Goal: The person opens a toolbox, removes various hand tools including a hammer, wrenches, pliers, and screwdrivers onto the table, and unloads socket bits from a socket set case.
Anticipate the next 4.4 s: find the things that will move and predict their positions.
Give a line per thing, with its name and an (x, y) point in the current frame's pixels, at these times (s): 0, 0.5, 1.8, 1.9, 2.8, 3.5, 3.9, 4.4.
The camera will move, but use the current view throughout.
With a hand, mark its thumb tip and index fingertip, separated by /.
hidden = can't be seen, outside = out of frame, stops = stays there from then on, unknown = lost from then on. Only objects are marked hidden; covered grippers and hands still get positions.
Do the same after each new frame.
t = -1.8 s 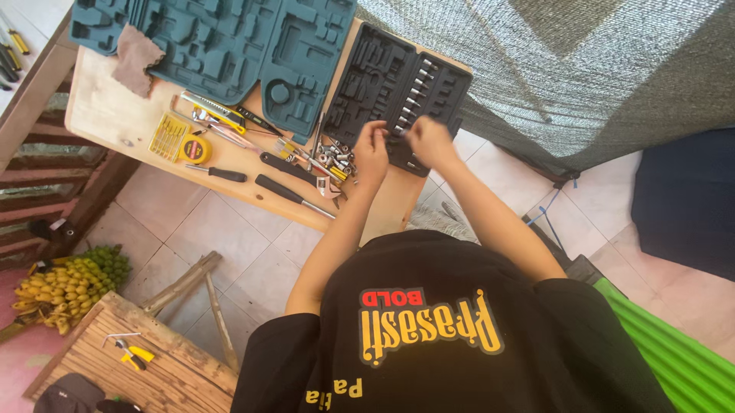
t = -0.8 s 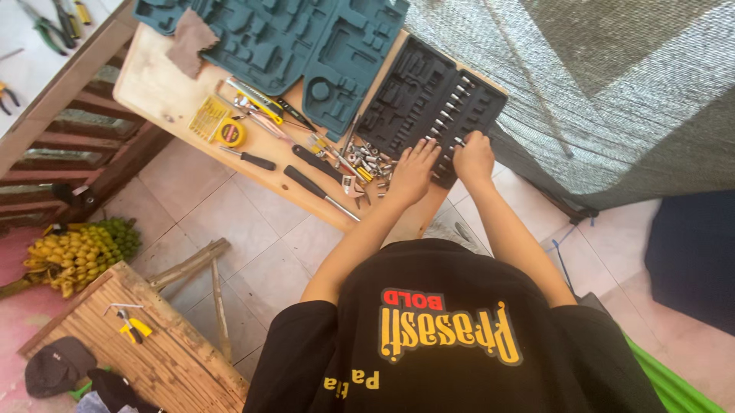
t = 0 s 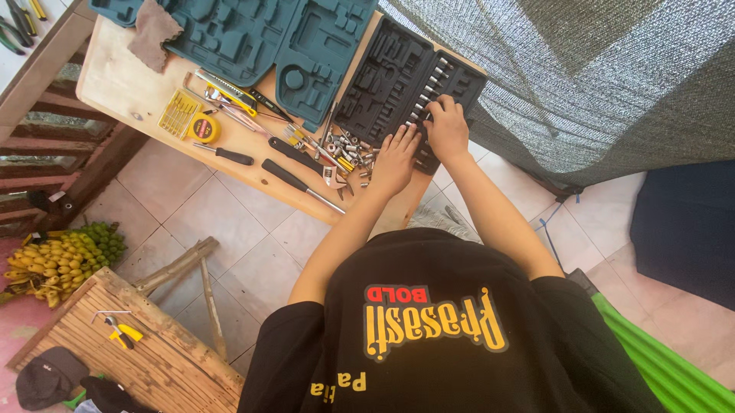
left hand: (413, 159)/(417, 133) (414, 159)/(419, 133) (390, 139)/(392, 121) (407, 151)/(407, 130) (396, 145)/(401, 126) (396, 139)/(403, 126) stops
right hand: (427, 124)/(428, 108) (438, 115)/(440, 103) (420, 132)/(420, 130) (440, 135)/(442, 134) (430, 136)/(430, 136) (409, 157)/(413, 155) (430, 167)/(434, 165) (408, 151)/(414, 144)

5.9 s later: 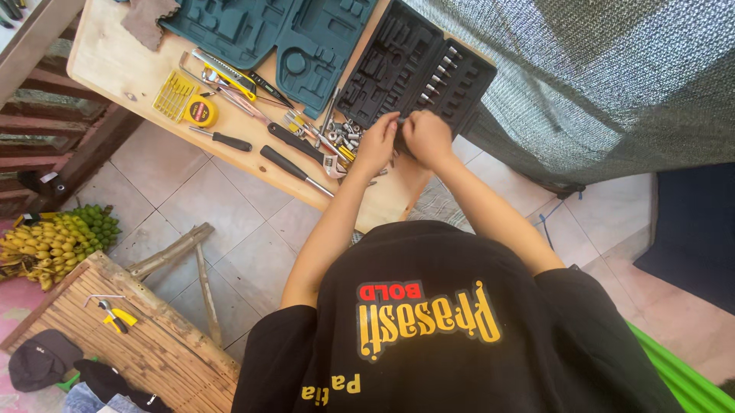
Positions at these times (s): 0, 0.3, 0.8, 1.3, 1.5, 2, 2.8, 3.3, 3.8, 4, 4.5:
chrome socket: (426, 98) (426, 98) (426, 102) (382, 127) hidden hidden hidden hidden hidden hidden hidden
left hand: (395, 125)/(399, 114) (385, 126)/(387, 117) (388, 140)/(388, 121) (371, 132)/(367, 126) (359, 138)/(347, 123) (404, 157)/(404, 120) (403, 156)/(403, 119) (404, 155)/(405, 118) (402, 152)/(401, 121) (397, 154)/(401, 122) (408, 148)/(405, 117)
right hand: (407, 117)/(413, 122) (410, 119)/(409, 118) (430, 105)/(436, 102) (390, 123)/(394, 125) (373, 127)/(375, 120) (428, 104)/(433, 96) (427, 97)/(430, 85) (434, 85)/(434, 83) (357, 133)/(350, 121) (352, 128)/(352, 122) (348, 118)/(345, 104)

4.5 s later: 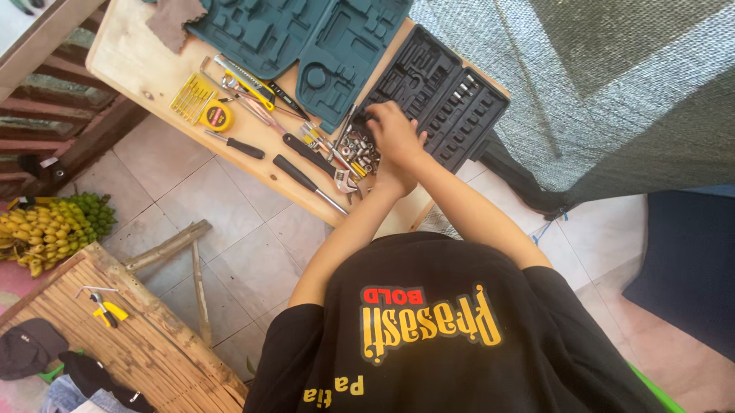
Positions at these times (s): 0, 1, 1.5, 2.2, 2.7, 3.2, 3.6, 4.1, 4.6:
chrome socket: (464, 87) (464, 87) (464, 87) (466, 89) (488, 105) hidden hidden hidden hidden
left hand: (424, 157)/(425, 128) (419, 167)/(424, 132) (419, 167)/(424, 132) (419, 167)/(424, 133) (420, 169)/(425, 134) (421, 168)/(425, 133) (422, 169)/(426, 134) (434, 190)/(428, 134) (434, 191)/(428, 135)
right hand: (370, 124)/(369, 110) (471, 96)/(469, 91) (469, 95)/(468, 93) (467, 98)/(473, 96) (508, 94)/(498, 93) (469, 96)/(475, 95) (471, 96)/(480, 92) (476, 94)/(483, 97) (480, 92)/(488, 92)

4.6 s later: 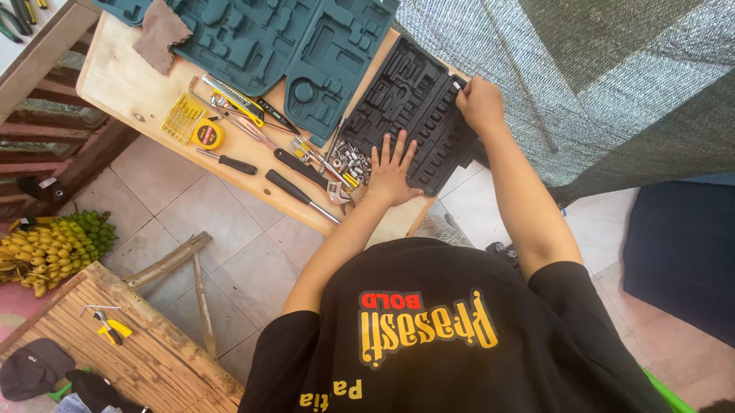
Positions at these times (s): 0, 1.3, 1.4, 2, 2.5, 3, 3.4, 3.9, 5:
black socket set case: (417, 115) (419, 100) (421, 99) (429, 90) (423, 94) (423, 92) (426, 98) (405, 89) (405, 89)
left hand: (422, 194)/(413, 139) (386, 178)/(376, 156) (386, 179)/(376, 155) (387, 179)/(378, 156) (387, 179)/(379, 154) (382, 170)/(371, 147) (351, 180)/(337, 161) (264, 203)/(244, 184) (101, 172)/(80, 159)
right hand: (461, 93)/(470, 93) (395, 147)/(389, 137) (400, 139)/(394, 131) (394, 146)/(398, 116) (389, 153)/(392, 124) (391, 151)/(394, 124) (378, 142)/(378, 128) (286, 160)/(280, 150) (155, 98)/(153, 92)

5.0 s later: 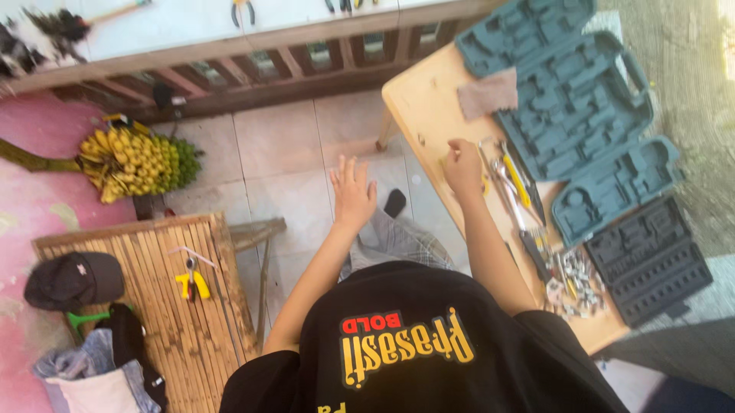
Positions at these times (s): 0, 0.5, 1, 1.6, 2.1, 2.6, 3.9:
brown cloth rag: (488, 94) (481, 87) (448, 94) (438, 125) (450, 193) (428, 220) (438, 176)
yellow precision screwdriver box: (445, 165) (445, 165) (445, 165) (445, 165) (445, 165) (380, 128) (390, 130)
left hand: (372, 181)/(363, 160) (400, 130)/(395, 108) (432, 87)/(434, 94) (434, 133)/(436, 126) (420, 127)/(421, 124) (388, 137)/(390, 120) (386, 141)/(405, 103)
right hand: (453, 150)/(453, 142) (455, 112)/(463, 105) (456, 107)/(452, 99) (439, 129)/(444, 130) (446, 202)/(452, 198) (433, 222)/(441, 210) (440, 186)/(447, 172)

